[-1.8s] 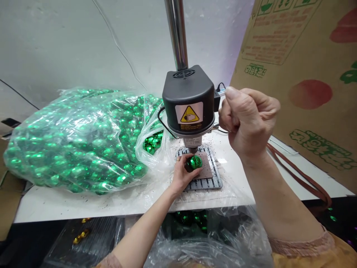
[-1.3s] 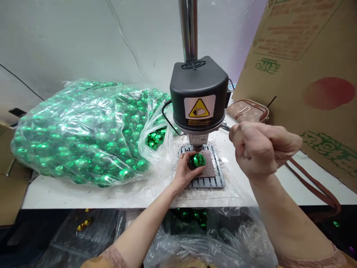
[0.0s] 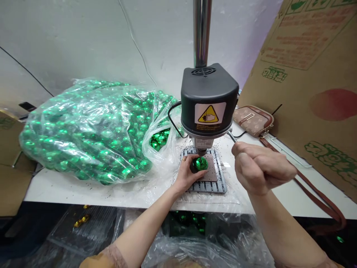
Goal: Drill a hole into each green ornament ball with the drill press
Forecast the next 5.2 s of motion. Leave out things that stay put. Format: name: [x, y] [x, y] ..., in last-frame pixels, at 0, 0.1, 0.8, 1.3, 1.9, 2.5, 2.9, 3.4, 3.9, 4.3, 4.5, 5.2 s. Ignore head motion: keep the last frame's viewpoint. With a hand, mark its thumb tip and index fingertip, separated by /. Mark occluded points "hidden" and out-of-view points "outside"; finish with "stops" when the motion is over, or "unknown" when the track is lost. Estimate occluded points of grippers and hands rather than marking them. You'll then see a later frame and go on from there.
drill press feed lever: [233, 138] [232, 134] [234, 112] [237, 106] [236, 110] [243, 96] [242, 98] [233, 132] [233, 134] [234, 136] [234, 137] [233, 130]
green ornament ball: hidden hidden hidden hidden [184, 155] [197, 159] [201, 163] [201, 163] [201, 164] [201, 163] [202, 164] [199, 201]
left hand: [206, 170]/[199, 158] [206, 171]/[199, 158] [190, 245]/[202, 236] [165, 144]/[171, 140] [179, 148]/[181, 146] [200, 163]/[195, 152] [206, 171]/[199, 157] [206, 171]/[199, 158] [206, 171]/[199, 158] [206, 171]/[199, 158] [206, 171]/[199, 158] [203, 215]/[206, 201]
right hand: [234, 155]/[257, 173] [243, 135]/[261, 160] [245, 89]/[258, 122] [245, 90]/[257, 122] [247, 87]/[259, 122] [250, 79]/[259, 120] [248, 80]/[259, 120] [251, 123]/[261, 153] [245, 144]/[262, 165] [237, 155]/[260, 172] [233, 160]/[257, 175] [247, 105]/[254, 140]

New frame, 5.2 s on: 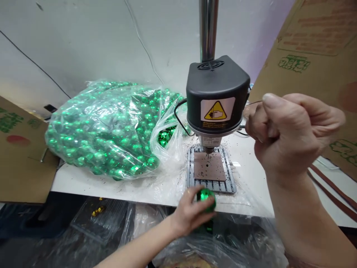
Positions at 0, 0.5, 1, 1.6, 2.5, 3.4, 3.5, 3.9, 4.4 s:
drill press feed lever: [243, 127] [242, 127] [242, 127] [243, 127] [247, 127] [243, 131] [242, 131] [242, 133] [242, 137]
green ornament ball: hidden hidden [169, 133] [193, 154] [205, 160] [208, 162] stops
left hand: [210, 213]/[213, 199] [171, 146]/[173, 140] [170, 138]/[172, 130] [196, 157]/[192, 147] [210, 166]/[205, 154] [213, 169]/[207, 155] stops
right hand: [261, 98]/[268, 137] [262, 102]/[273, 137] [262, 102]/[270, 139] [265, 102]/[269, 141] [269, 102]/[277, 140] [259, 140]/[278, 163] [259, 142]/[280, 163] [251, 151]/[275, 171] [242, 161]/[269, 179]

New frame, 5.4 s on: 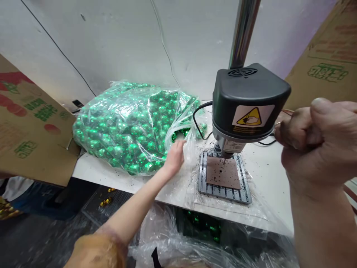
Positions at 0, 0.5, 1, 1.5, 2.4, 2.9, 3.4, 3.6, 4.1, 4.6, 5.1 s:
drill press feed lever: [273, 133] [274, 134] [274, 133] [275, 134] [278, 134] [277, 134] [278, 133] [277, 134] [272, 138] [270, 138] [270, 141]
green ornament ball: hidden [181, 136] [202, 158] [210, 156] [220, 162] [221, 164] [222, 167] stops
left hand: [180, 152]/[187, 146] [187, 140]/[187, 137] [197, 151]/[202, 152] [211, 154]/[207, 148] [222, 166]/[219, 154] [225, 173]/[219, 157] [228, 175]/[220, 160] stops
right hand: [305, 105]/[319, 143] [305, 107]/[312, 145] [309, 105]/[310, 144] [311, 105]/[307, 146] [316, 106]/[310, 150] [317, 108]/[311, 150] [318, 107]/[307, 150] [313, 109]/[306, 151] [299, 145]/[316, 174] [290, 154]/[313, 179] [280, 161]/[305, 184]

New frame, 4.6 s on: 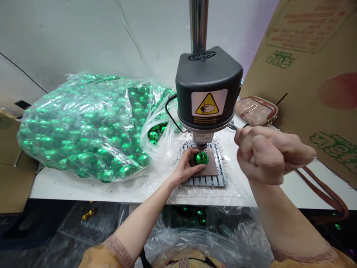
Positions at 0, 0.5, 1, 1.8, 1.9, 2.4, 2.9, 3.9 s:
green ornament ball: hidden hidden hidden hidden hidden hidden [190, 150] [177, 159]
left hand: [206, 166]/[199, 152] [206, 166]/[199, 153] [207, 166]/[199, 152] [186, 215]/[193, 211] [171, 172]/[177, 167] [163, 133]/[162, 132] [166, 141]/[172, 135] [165, 146]/[178, 150]
right hand: [248, 141]/[269, 161] [242, 148]/[263, 167] [246, 131]/[265, 159] [259, 91]/[270, 132] [258, 91]/[272, 133] [256, 90]/[273, 134] [260, 97]/[262, 136] [262, 98]/[263, 137]

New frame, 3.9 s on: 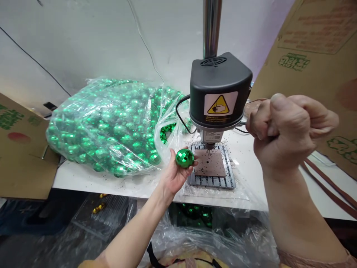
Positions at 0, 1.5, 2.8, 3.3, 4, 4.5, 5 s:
drill press feed lever: [243, 123] [245, 122] [241, 127] [242, 129] [243, 131] [242, 125] [240, 123]
green ornament ball: [185, 158] [203, 155] [208, 158] [208, 159] [209, 158] [200, 203] hidden
left hand: [174, 145]/[187, 149] [204, 156]/[199, 149] [213, 165]/[207, 153] [214, 165]/[206, 153] [214, 165]/[206, 153] [207, 211]/[203, 197] [174, 154]/[180, 152]
right hand: [270, 99]/[271, 135] [271, 98]/[273, 136] [261, 131]/[275, 155] [251, 141]/[276, 162] [249, 146]/[273, 168] [266, 89]/[275, 124] [262, 93]/[277, 131]

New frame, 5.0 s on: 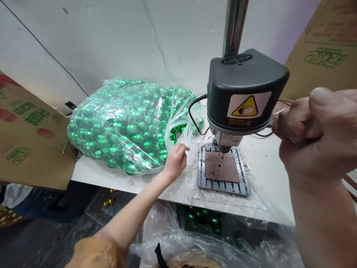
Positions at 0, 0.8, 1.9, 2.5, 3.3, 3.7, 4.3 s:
drill press feed lever: [269, 126] [272, 124] [275, 124] [275, 124] [269, 129] [268, 133] [272, 121]
green ornament ball: hidden [193, 148] [218, 160] [221, 162] stops
left hand: [184, 155]/[191, 153] [194, 146]/[194, 140] [225, 167]/[218, 153] [227, 169]/[220, 154] stops
right hand: [304, 91]/[318, 136] [306, 97]/[304, 138] [311, 95]/[309, 139] [312, 94]/[309, 141] [289, 143]/[319, 169] [276, 153]/[306, 176] [297, 94]/[311, 134]

